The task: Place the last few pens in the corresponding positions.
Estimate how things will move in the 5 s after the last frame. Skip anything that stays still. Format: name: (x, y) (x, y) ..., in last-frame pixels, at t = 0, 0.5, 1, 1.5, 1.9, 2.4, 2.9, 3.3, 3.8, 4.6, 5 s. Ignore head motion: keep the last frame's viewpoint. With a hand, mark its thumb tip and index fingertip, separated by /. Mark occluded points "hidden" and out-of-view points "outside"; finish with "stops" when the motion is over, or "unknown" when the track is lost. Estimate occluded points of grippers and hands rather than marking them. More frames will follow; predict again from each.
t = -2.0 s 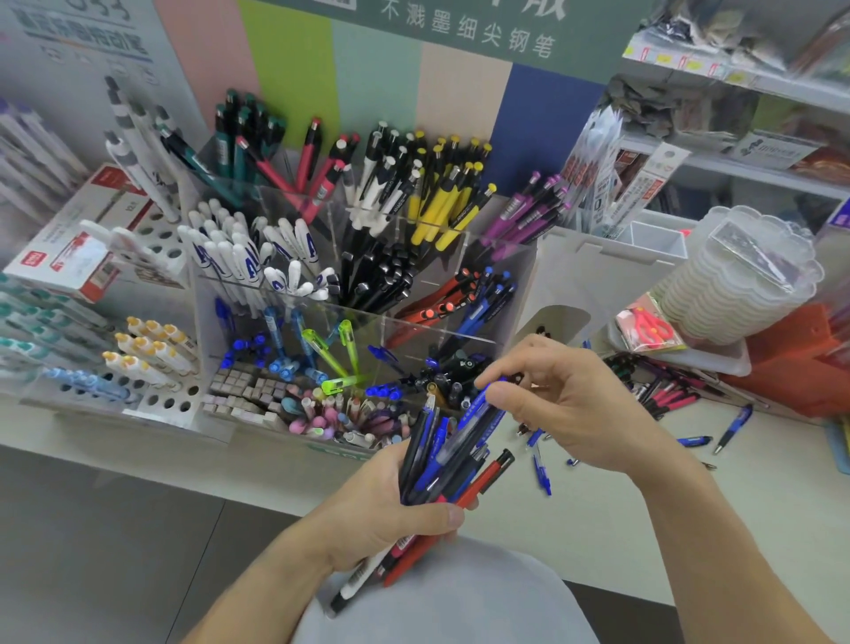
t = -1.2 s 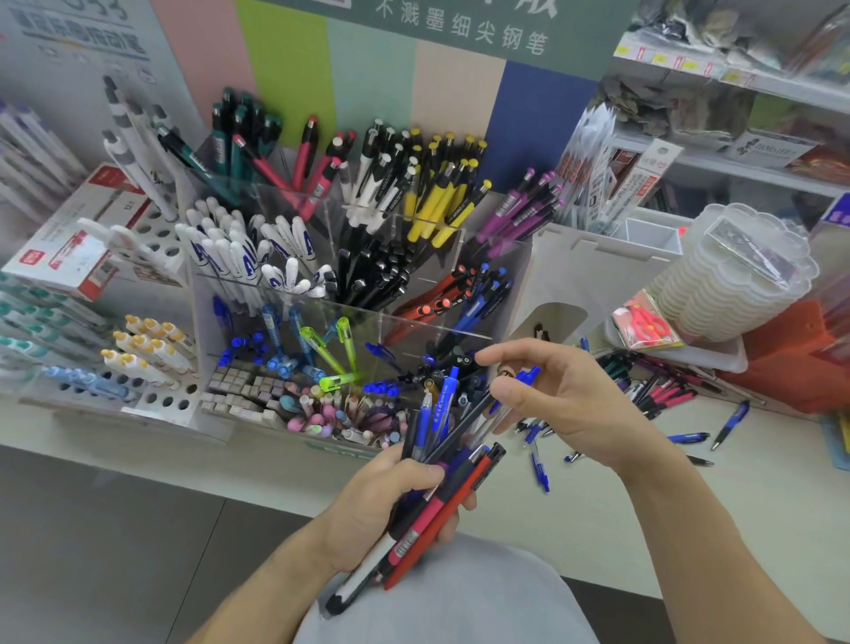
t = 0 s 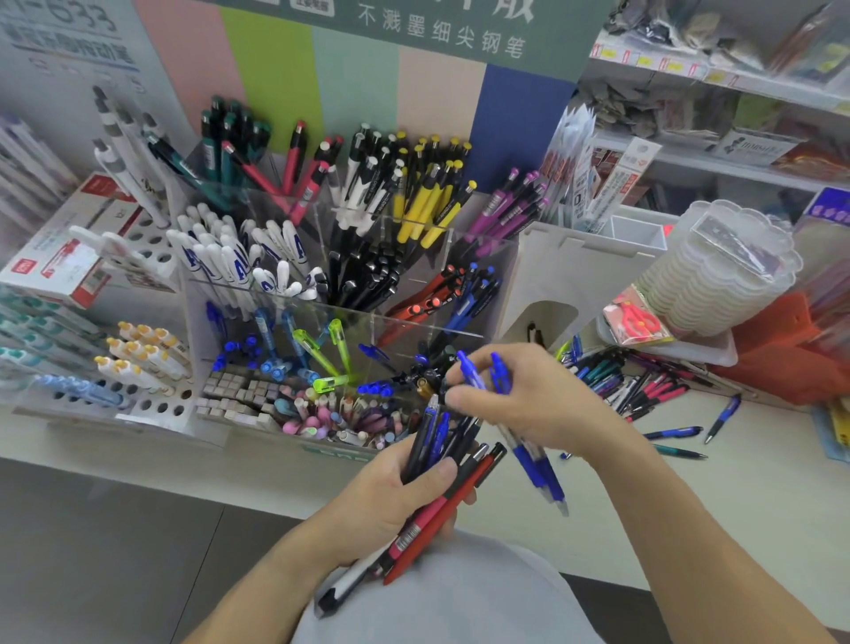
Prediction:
bunch of blue ballpoint pens: (511, 432) (507, 413) (494, 394) (494, 407) (561, 354) (573, 436) (483, 489) (492, 474) (502, 513) (333, 305) (253, 318)
bunch of black pens: (445, 451) (440, 452) (428, 454) (438, 460) (445, 453) (402, 435) (393, 428) (400, 433) (398, 446) (216, 443) (136, 449)
pink and black pen: (422, 520) (426, 522) (422, 528) (424, 535) (423, 535) (403, 509) (404, 496) (396, 486) (393, 500) (227, 504) (153, 507)
white and black pen: (361, 571) (365, 575) (368, 575) (362, 584) (362, 582) (369, 562) (376, 549) (374, 546) (364, 568) (226, 562) (153, 569)
blue and black pen: hidden hidden hidden hidden hidden hidden hidden (419, 448) (413, 467) (240, 452) (158, 448)
orange pen with black top: (442, 515) (445, 518) (444, 521) (445, 529) (445, 528) (421, 496) (416, 491) (411, 490) (405, 494) (236, 488) (162, 493)
left hand: (456, 461)/(465, 466) (459, 467)/(469, 469) (455, 470)/(468, 471) (464, 477)/(470, 479) (463, 476)/(468, 482) (453, 455)/(436, 474) (462, 448)/(443, 453) (450, 453)/(444, 436) (427, 455)/(431, 457) (255, 433)/(270, 429) (174, 442)/(194, 423)
right hand: (449, 392)/(451, 389) (474, 343)/(489, 370) (491, 324)/(476, 356) (435, 426)/(440, 418) (521, 307)/(525, 331) (515, 434)/(530, 424) (432, 479)/(443, 498) (467, 464)/(456, 455) (463, 478)/(471, 519) (279, 307)/(274, 312) (211, 320)/(224, 323)

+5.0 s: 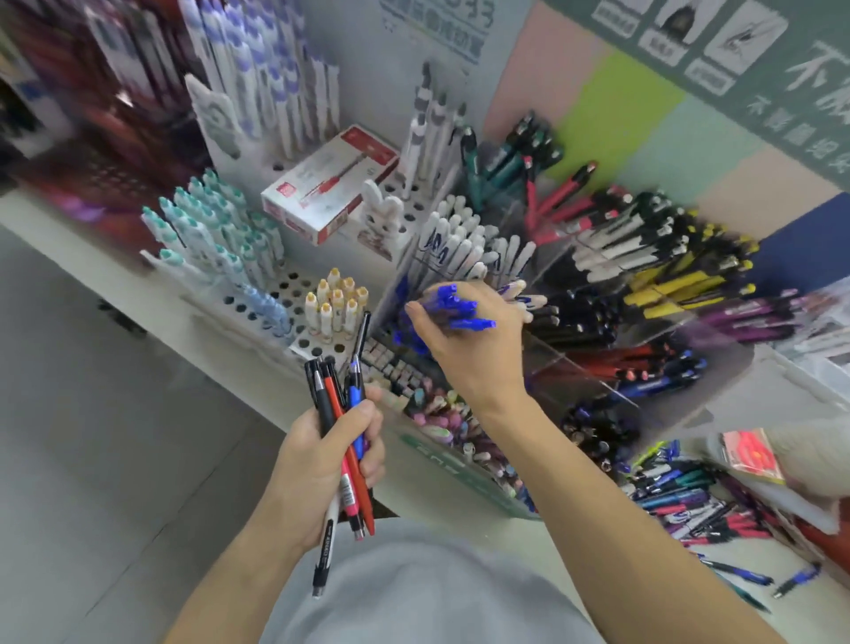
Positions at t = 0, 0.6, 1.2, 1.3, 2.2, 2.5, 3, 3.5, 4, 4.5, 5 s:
bunch of blue ballpoint pens: (445, 312) (417, 324) (401, 323) (394, 325) (408, 313) stops
bunch of black pens: (339, 398) (332, 367) (332, 387) (333, 388) (360, 387) (434, 425) (500, 441) (554, 484) (619, 523) (640, 517) (719, 492)
pink and black pen: (340, 458) (328, 430) (329, 445) (329, 446) (357, 449) (428, 477) (468, 521) (544, 550) (588, 594) (582, 575) (601, 566)
white and black pen: (331, 518) (317, 479) (315, 496) (316, 497) (345, 504) (413, 535) (446, 570) (552, 616) hidden hidden hidden
blue and black pen: (356, 405) (350, 380) (349, 400) (347, 401) (378, 401) (453, 442) (500, 504) (570, 518) (633, 565) (639, 580) (655, 577)
orange pen with black top: (349, 449) (339, 420) (338, 435) (339, 433) (370, 443) (439, 479) (480, 514) (553, 540) (600, 585) (600, 586) (620, 585)
left hand: (376, 408)/(387, 393) (369, 381)/(380, 370) (368, 393)/(374, 384) (372, 391)/(371, 396) (402, 403)/(409, 394) (466, 430)/(470, 441) (520, 476)/(523, 507) (594, 522)/(583, 516) (628, 583)/(653, 547) (643, 561)/(659, 537) (669, 558)/(660, 575)
right hand: (422, 303)/(431, 310) (388, 357)/(411, 304) (389, 344)/(414, 294) (379, 340)/(384, 300) (434, 330)/(427, 313) (453, 398)/(460, 355) (503, 436)/(498, 381) (566, 455)/(557, 428) (616, 475)/(613, 461) (647, 474)/(635, 475) (782, 463)/(752, 454)

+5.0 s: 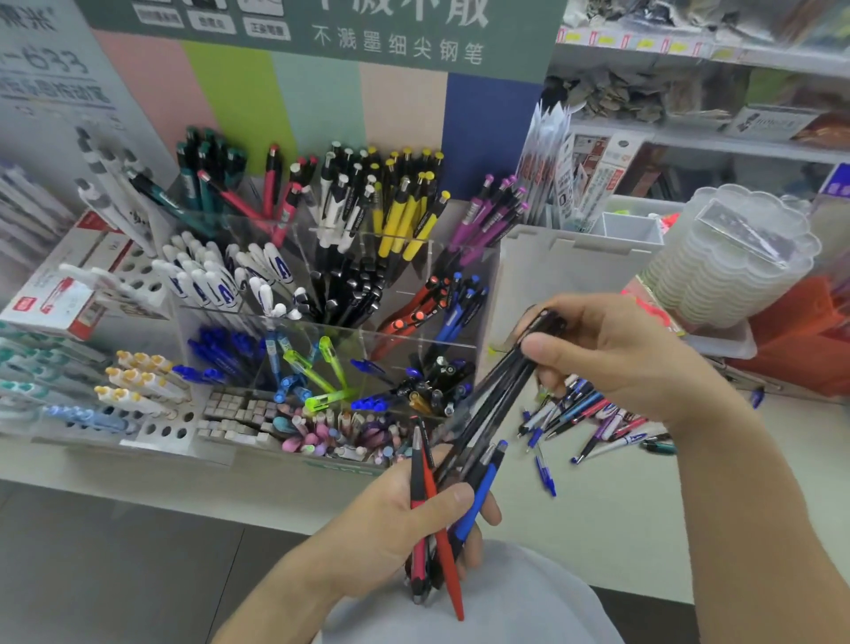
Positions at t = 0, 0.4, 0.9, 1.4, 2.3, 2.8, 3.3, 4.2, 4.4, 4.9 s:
bunch of black pens: (494, 396) (528, 378) (582, 443) (432, 509) (424, 286) (336, 280) (317, 276) (342, 284) stops
pink and black pen: (418, 518) (384, 476) (327, 426) (391, 406) (214, 390) (251, 410) (275, 410) (347, 473) (353, 466) (376, 485)
purple and black pen: hidden hidden hidden hidden hidden hidden hidden (399, 463) (404, 445) (426, 448)
white and black pen: hidden hidden hidden hidden hidden hidden hidden (381, 459) (390, 440) (406, 467)
blue and black pen: (475, 502) (413, 463) (365, 420) (425, 407) (248, 372) (273, 380) (292, 370) (416, 450) (420, 444) (435, 459)
orange pen with black top: (441, 527) (400, 496) (349, 447) (403, 441) (244, 407) (270, 413) (287, 402) (361, 468) (369, 459) (391, 473)
left hand: (474, 480)/(491, 496) (443, 427)/(459, 450) (425, 426)/(403, 428) (470, 422)/(455, 425) (286, 342)/(300, 364) (297, 351)/(306, 386) (315, 348)/(328, 338) (410, 436)/(432, 386) (418, 425)/(440, 396) (433, 430)/(452, 427)
right hand: (529, 343)/(516, 345) (599, 361)/(596, 346) (598, 429)/(606, 430) (441, 458)/(443, 452) (464, 259)/(460, 249) (317, 292)/(322, 248) (323, 266)/(319, 232) (394, 396)/(392, 359) (410, 378)/(405, 363) (427, 380)/(440, 386)

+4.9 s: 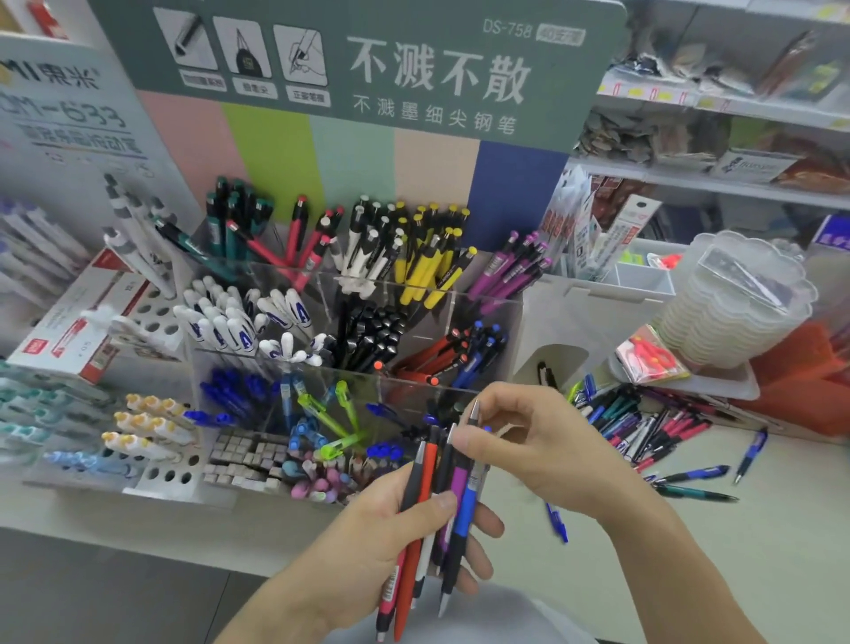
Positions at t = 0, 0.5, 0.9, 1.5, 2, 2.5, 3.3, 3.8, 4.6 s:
pink and black pen: (401, 544) (413, 560) (412, 538) (432, 537) (468, 561) (447, 376) (419, 353) (233, 182) (272, 236)
purple and black pen: (452, 505) (464, 507) (447, 552) (445, 559) (482, 568) (454, 363) (463, 323) (562, 224) (490, 263)
white and black pen: (432, 524) (441, 533) (425, 517) (396, 481) (395, 455) (327, 387) (390, 365) (179, 189) (297, 319)
blue and black pen: (462, 518) (453, 506) (410, 456) (404, 453) (409, 458) (335, 373) (412, 364) (195, 181) (308, 312)
orange pen with black top: (416, 531) (428, 540) (421, 524) (385, 496) (377, 451) (314, 395) (376, 381) (158, 193) (283, 341)
left hand: (460, 486)/(476, 480) (434, 457)/(481, 487) (407, 444)/(453, 451) (439, 466)/(424, 468) (442, 481)/(440, 479) (368, 378)/(373, 390) (414, 369)/(399, 360) (252, 180)/(234, 183) (316, 267)/(359, 275)
right hand: (453, 434)/(466, 441) (463, 436)/(460, 417) (407, 485)/(435, 508) (421, 542)/(414, 536) (441, 536)/(456, 536) (485, 361)/(466, 368) (429, 329)/(435, 348) (576, 212)/(614, 177) (503, 272)/(537, 215)

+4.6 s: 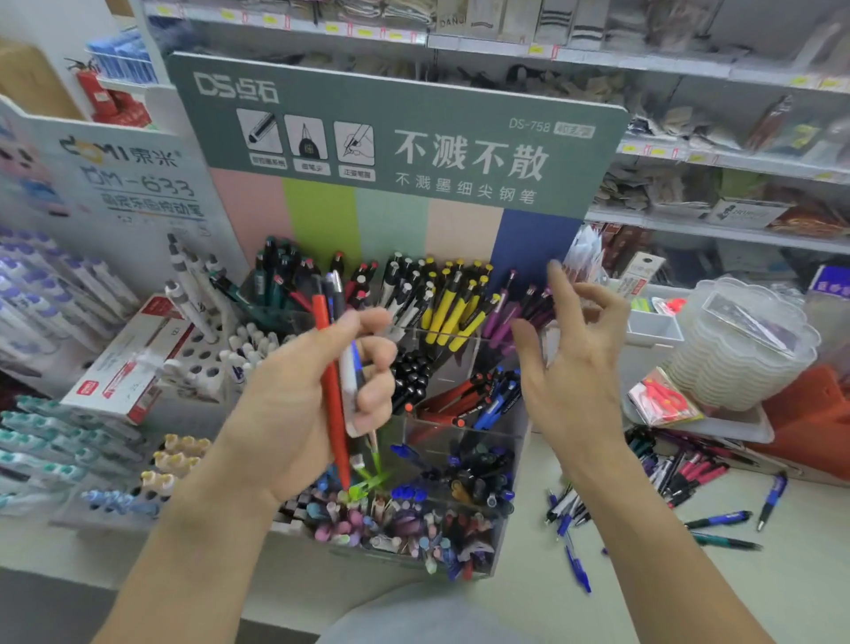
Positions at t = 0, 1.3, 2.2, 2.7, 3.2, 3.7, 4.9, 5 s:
white and black pen: (345, 365) (449, 311) (403, 291) (395, 296) (395, 296) (395, 296) hidden hidden
blue and black pen: (355, 359) (360, 411) (357, 385) (376, 400) (477, 459) (519, 400) hidden hidden
orange pen with black top: (332, 385) (350, 415) (346, 400) (359, 419) (450, 397) (440, 341) (406, 399) (406, 399)
left hand: (364, 319)/(399, 324) (370, 363)/(389, 397) (352, 350)/(383, 349) (369, 371)/(397, 368) (475, 400)/(499, 408) (480, 346)/(485, 324) (600, 521)/(550, 487) (591, 513)/(536, 487)
right hand: (523, 320)/(553, 270) (497, 306)/(480, 287) (413, 320)/(418, 258) (415, 315)/(411, 298) (477, 399)/(461, 372) (540, 385)/(549, 369) (623, 527)/(644, 506) (640, 532)/(650, 514)

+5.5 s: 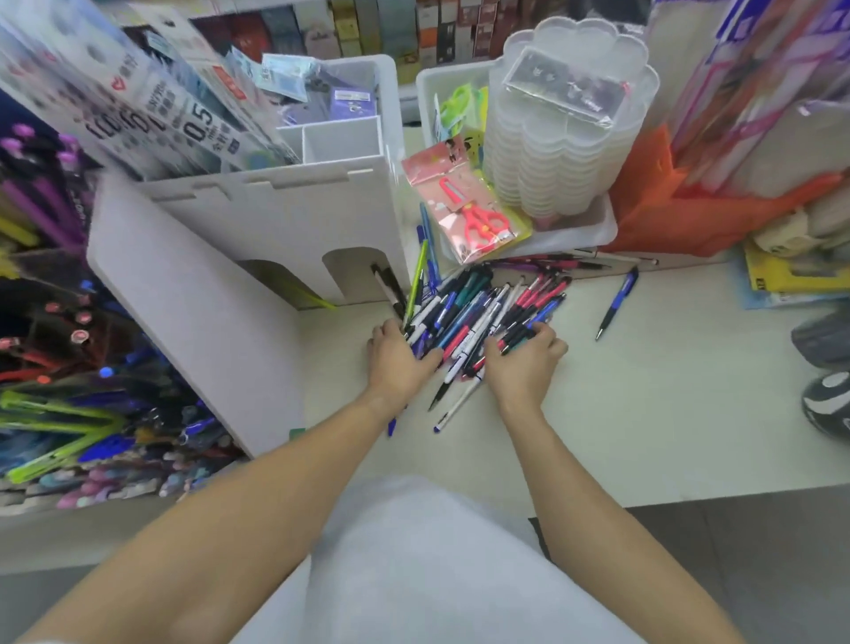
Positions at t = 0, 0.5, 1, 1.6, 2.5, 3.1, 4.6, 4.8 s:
bundle of assorted pens: (465, 332) (445, 353) (431, 371) (419, 366) (429, 373) (416, 415) (425, 438) (418, 443)
left hand: (440, 350)/(402, 333) (440, 363)/(436, 377) (443, 387)/(436, 394) (438, 389)/(427, 381) (452, 418)/(450, 404) (440, 471)/(439, 450) (412, 405)/(447, 425) (431, 435)/(446, 438)
right hand: (491, 339)/(534, 329) (461, 380)/(447, 378) (444, 380)/(439, 396) (424, 378)/(424, 379) (426, 334)/(464, 282) (415, 353)/(434, 312) (406, 407)/(425, 371) (403, 404)/(412, 375)

